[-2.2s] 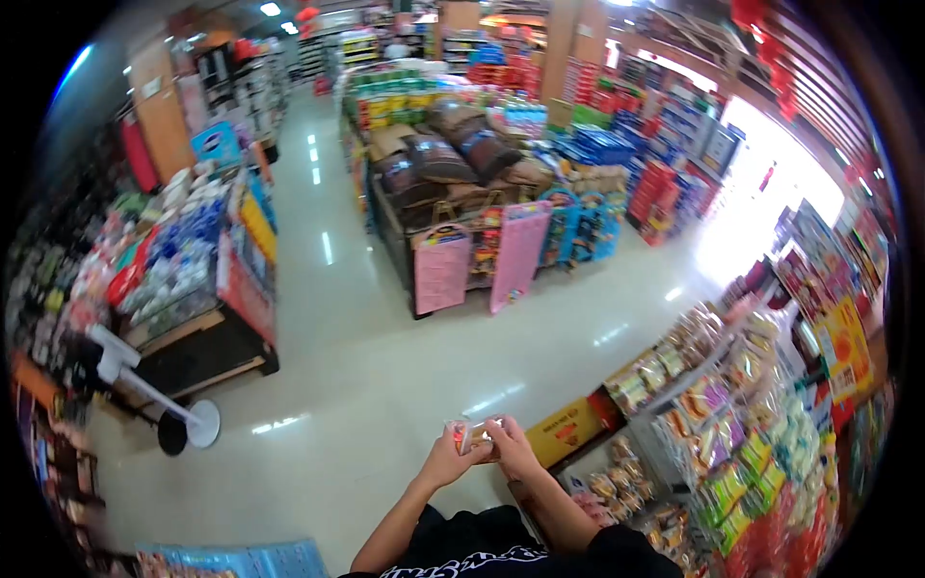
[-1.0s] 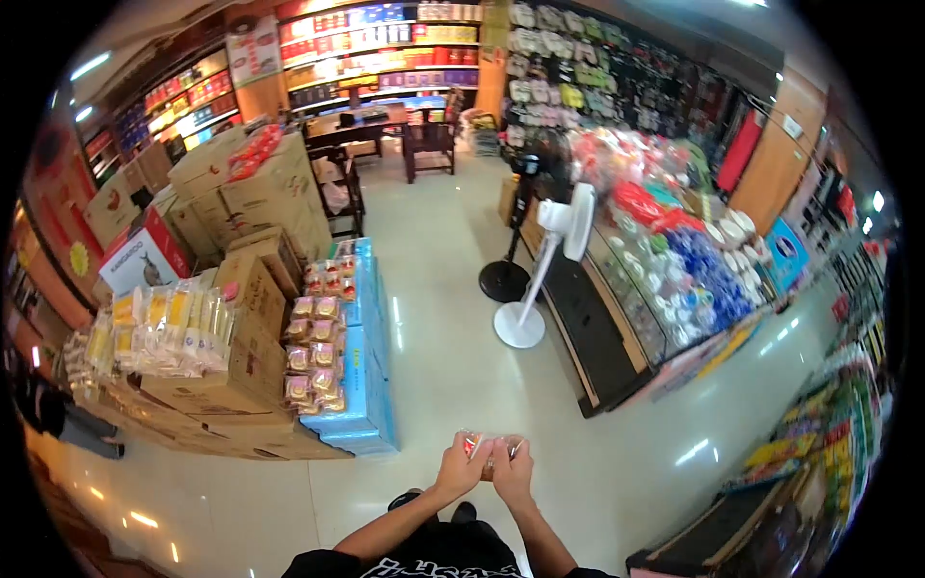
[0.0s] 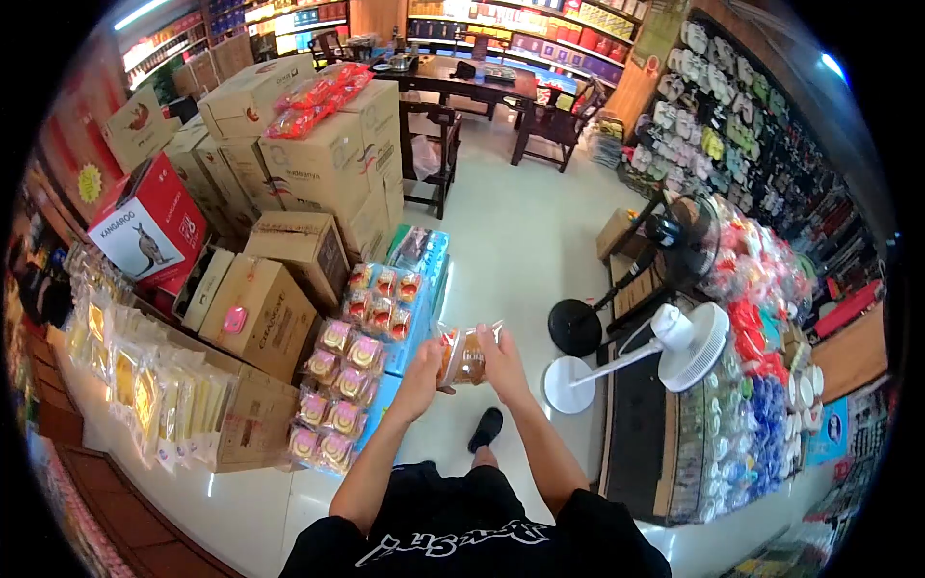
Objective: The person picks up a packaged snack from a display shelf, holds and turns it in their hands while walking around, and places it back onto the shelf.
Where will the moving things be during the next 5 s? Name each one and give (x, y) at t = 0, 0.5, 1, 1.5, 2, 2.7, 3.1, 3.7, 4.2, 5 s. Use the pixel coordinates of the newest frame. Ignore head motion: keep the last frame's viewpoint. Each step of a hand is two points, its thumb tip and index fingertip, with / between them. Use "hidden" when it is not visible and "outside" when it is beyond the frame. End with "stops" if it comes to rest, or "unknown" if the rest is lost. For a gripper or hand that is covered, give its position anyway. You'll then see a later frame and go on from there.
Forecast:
clear-wrapped pastry: (465, 355) (495, 227) (472, 195) (447, 322) (424, 545) outside outside hidden outside outside
left hand: (439, 347)/(447, 344) (493, 236)/(471, 229) (471, 203)/(454, 204) (461, 333)/(442, 341) (443, 552)/(429, 550) outside outside unknown
right hand: (483, 326)/(479, 339) (507, 206)/(496, 213) (481, 179)/(472, 183) (446, 313)/(433, 309) (420, 551)/(398, 534) outside outside unknown

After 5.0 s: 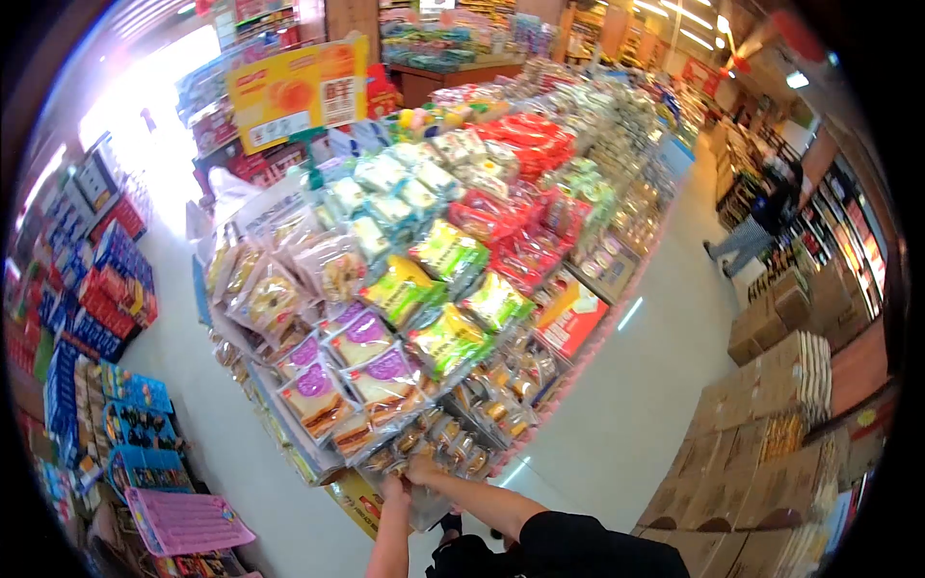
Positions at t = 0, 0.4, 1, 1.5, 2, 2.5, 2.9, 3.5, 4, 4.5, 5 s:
red-wrapped bread snack: hidden hidden (570, 215) (570, 215) (568, 211) (570, 213) (631, 285) (638, 345) (622, 486) outside outside
left hand: (394, 468)/(397, 464) (387, 473)/(388, 469) (556, 400)/(543, 395) (577, 307)/(571, 304) (571, 222)/(557, 225) (578, 222)/(565, 224) (635, 263)/(626, 271) (656, 330)/(645, 341) (643, 499)/(629, 497) outside outside
right hand: (400, 473)/(408, 467) (473, 457)/(466, 444) (645, 393)/(640, 390) (645, 298)/(642, 293) (585, 208)/(587, 195) (598, 204)/(596, 191) (658, 277)/(640, 264) (661, 330)/(643, 330) (645, 481)/(626, 474) outside outside

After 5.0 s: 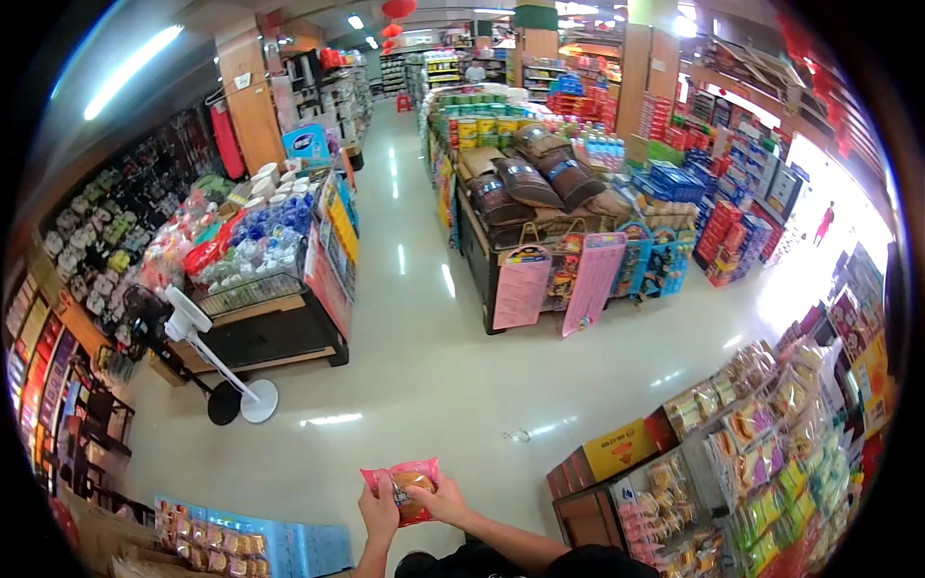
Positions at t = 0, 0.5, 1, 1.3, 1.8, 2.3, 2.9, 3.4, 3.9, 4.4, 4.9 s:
red-wrapped bread snack: (406, 491) (334, 448) (241, 426) (209, 436) (169, 398) (145, 414) (96, 441) (52, 453) hidden hidden hidden
left hand: (382, 475)/(389, 477) (327, 441)/(325, 439) (233, 420)/(235, 427) (207, 437)/(211, 446) (170, 406)/(173, 414) (152, 427)/(156, 435) (105, 447)/(107, 461) (70, 468)/(68, 479) unknown
right hand: (407, 487)/(413, 474) (333, 442)/(344, 436) (243, 423)/(247, 420) (209, 432)/(209, 432) (174, 400)/(173, 403) (147, 416)/(147, 418) (106, 447)/(105, 451) (65, 464)/(60, 469) unknown

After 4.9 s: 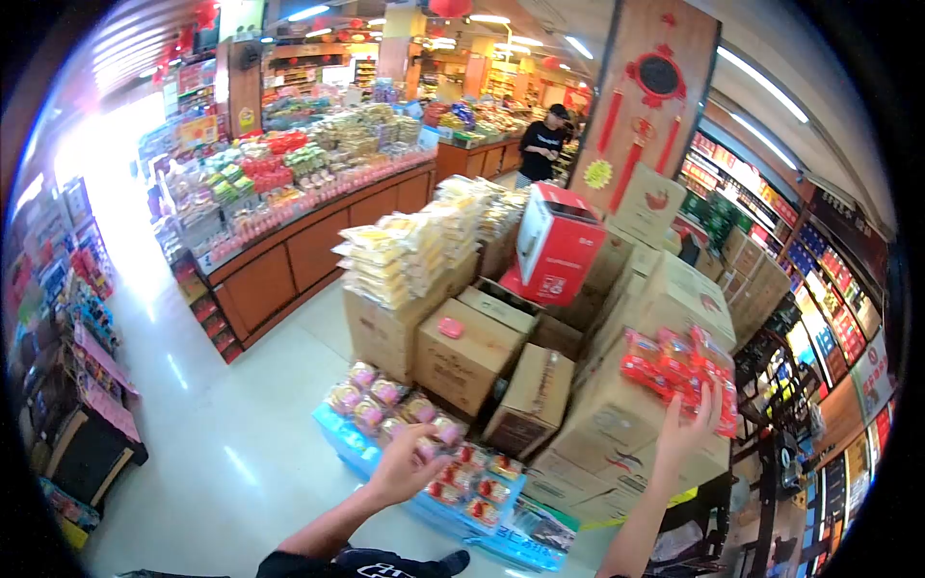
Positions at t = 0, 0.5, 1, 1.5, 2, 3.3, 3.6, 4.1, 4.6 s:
red-wrapped bread snack: (713, 361) (629, 358) hidden hidden hidden hidden hidden hidden hidden
left hand: (446, 461)/(435, 432) (195, 449)/(189, 439) (206, 436)/(205, 432) (181, 351)/(181, 353) (186, 312)/(188, 317) (263, 223)/(263, 230) (276, 220)/(276, 226) (276, 192)/(277, 195) (263, 193)/(262, 198)
right hand: (681, 402)/(707, 384) (321, 486)/(341, 459) (245, 415)/(262, 395) (224, 344)/(238, 335) (201, 304)/(214, 301) (281, 239)/(294, 243) (294, 225)/(306, 227) (295, 194)/(305, 194) (284, 161)/(287, 157)

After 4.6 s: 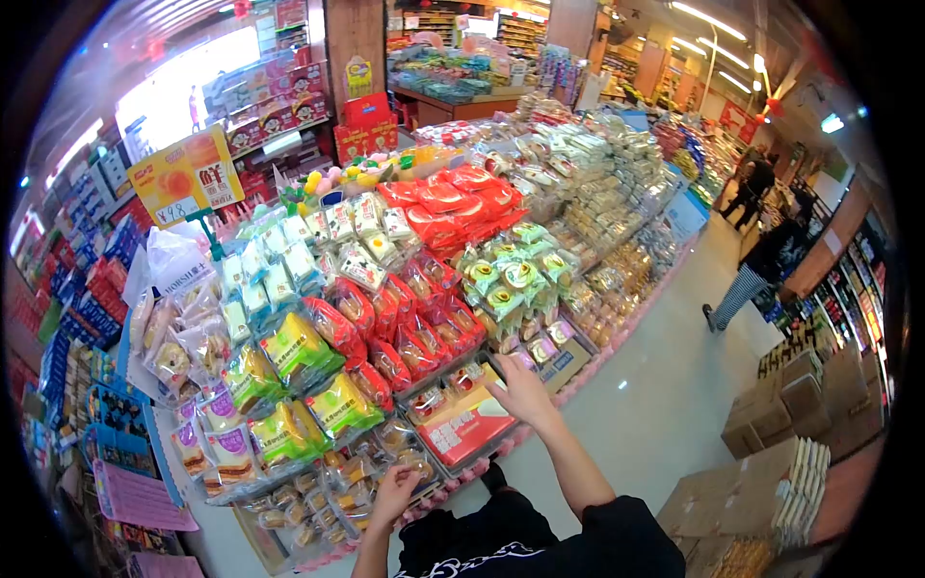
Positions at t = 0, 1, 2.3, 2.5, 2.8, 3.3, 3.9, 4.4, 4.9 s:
red-wrapped bread snack: (441, 275) (467, 259) outside outside outside hidden hidden hidden hidden
left hand: (416, 474)/(411, 468) (450, 296)/(457, 300) outside outside outside unknown
right hand: (490, 384)/(499, 354) (475, 274)/(478, 273) outside/(366, 566) outside outside unknown

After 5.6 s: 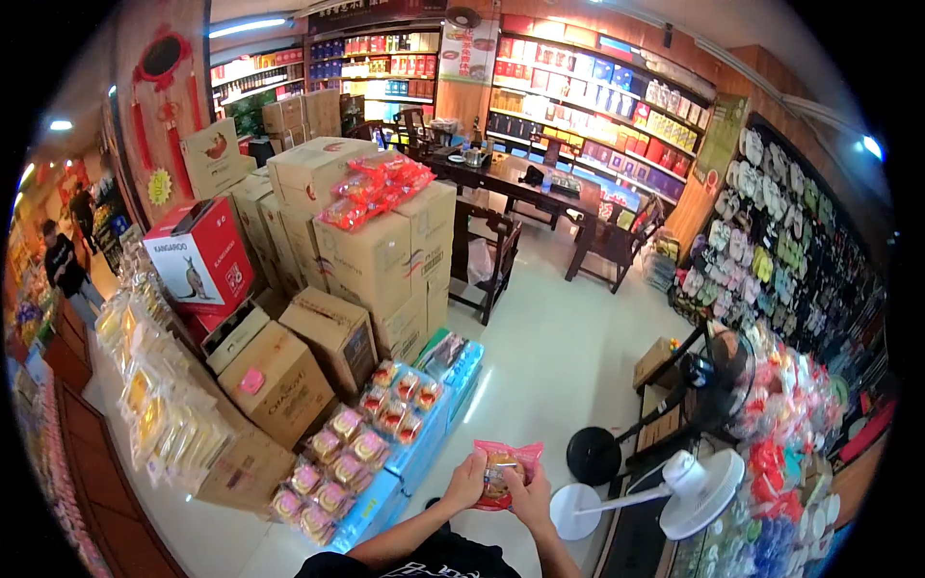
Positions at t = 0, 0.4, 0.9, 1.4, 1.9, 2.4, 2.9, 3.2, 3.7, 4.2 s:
red-wrapped bread snack: (503, 474) (477, 346) (422, 222) (377, 139) (371, 141) (383, 134) (377, 146) (377, 146) hidden hidden
left hand: (480, 451)/(486, 460) (459, 348)/(453, 344) (442, 245)/(406, 215) (385, 143)/(362, 130) (382, 148)/(358, 138) (606, 194)/(580, 150) (649, 566)/outside outside outside outside
right hand: (508, 470)/(518, 459) (484, 335)/(484, 330) (432, 209)/(442, 208) (386, 135)/(380, 124) (379, 137)/(373, 130) (381, 139)/(382, 122) (408, 434)/(387, 417) (472, 526)/(442, 517) outside outside

